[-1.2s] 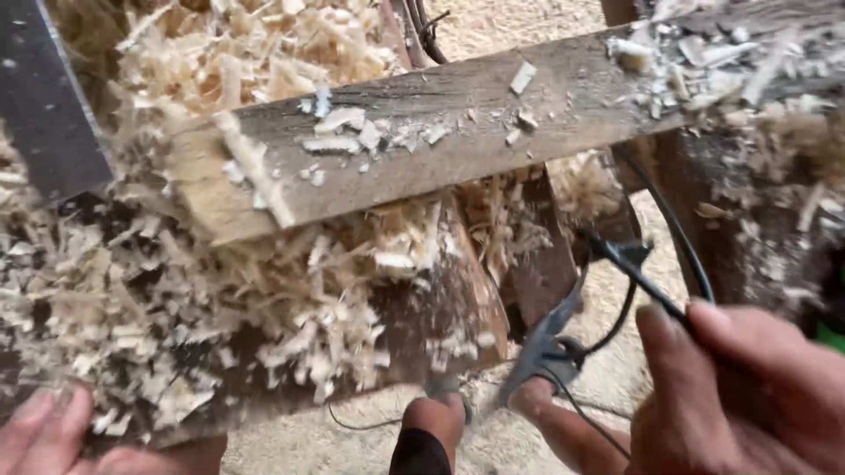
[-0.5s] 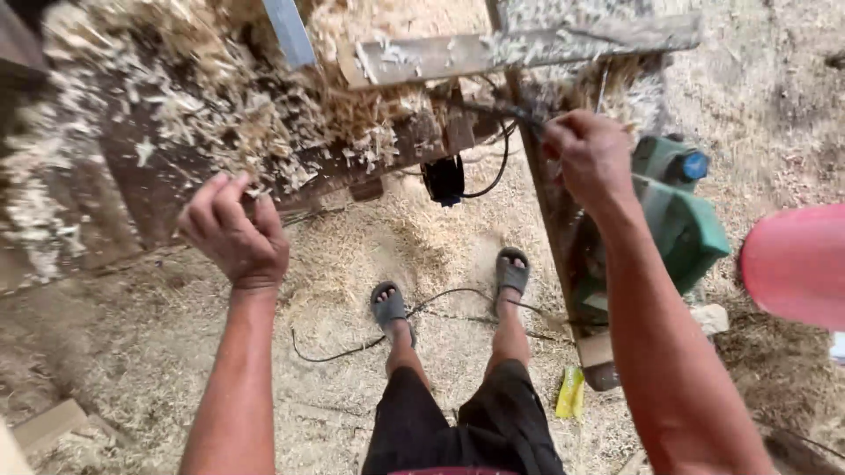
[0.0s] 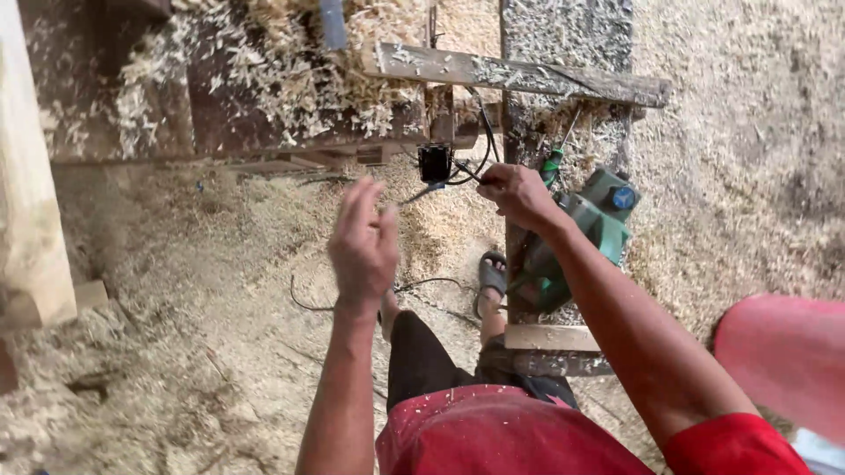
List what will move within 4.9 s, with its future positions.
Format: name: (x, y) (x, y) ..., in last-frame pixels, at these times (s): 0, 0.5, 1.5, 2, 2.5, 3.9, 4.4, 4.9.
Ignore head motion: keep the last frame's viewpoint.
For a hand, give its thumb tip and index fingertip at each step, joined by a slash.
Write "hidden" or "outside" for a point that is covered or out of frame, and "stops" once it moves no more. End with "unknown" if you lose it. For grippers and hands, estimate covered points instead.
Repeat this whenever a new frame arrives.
black power cord with plug: (469, 173) (491, 158) (496, 161) (501, 160) (502, 164) (502, 163) (501, 166) (500, 158)
green-handled screwdriver: (556, 154) (556, 154) (579, 158) (535, 152) (522, 159) (526, 148) (504, 136) (511, 142)
left hand: (388, 201)/(381, 184) (489, 170)/(494, 182) (467, 160)/(480, 168) (474, 162)/(478, 175) (476, 164)/(480, 174) (474, 162)/(476, 177) (475, 161)/(478, 179) (479, 153)/(485, 169)
right hand: (477, 188)/(480, 189) (506, 194)/(496, 171) (582, 160)/(577, 173) (550, 184)/(545, 156) (539, 185)/(533, 164) (533, 162)/(525, 150) (522, 143)/(513, 155) (522, 144)/(512, 156)

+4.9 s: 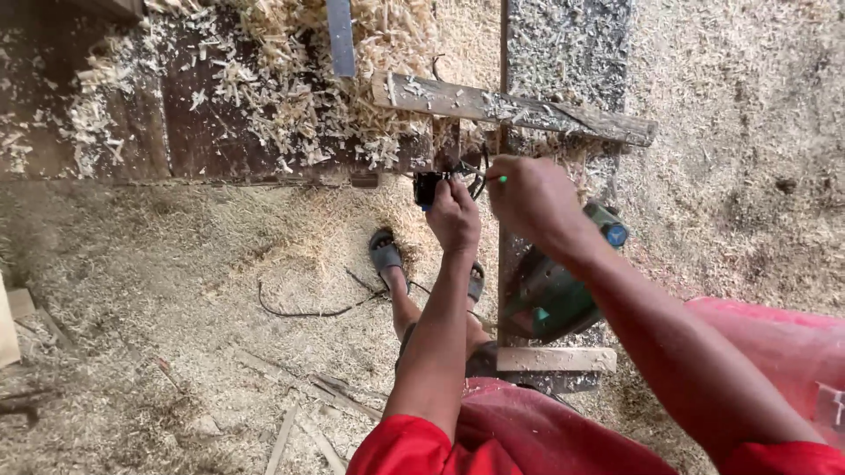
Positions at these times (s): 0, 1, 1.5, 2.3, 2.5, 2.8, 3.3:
black power cord with plug: (478, 182) (478, 185) (478, 185) (484, 189) (471, 198) stops
green-handled screwdriver: (494, 178) (492, 164) (503, 165) (570, 171) stops
left hand: (457, 176)/(462, 191) (456, 177)/(469, 186) (455, 178)/(469, 187) (476, 207)/(477, 213) (468, 218)/(473, 221) (459, 223)/(462, 222) (443, 221)/(439, 213)
right hand: (504, 178)/(493, 187) (509, 164)/(498, 165) (509, 166)/(503, 163) (523, 193)/(511, 178) (481, 212)/(480, 194) (485, 212)/(488, 178) (483, 209)/(485, 188)

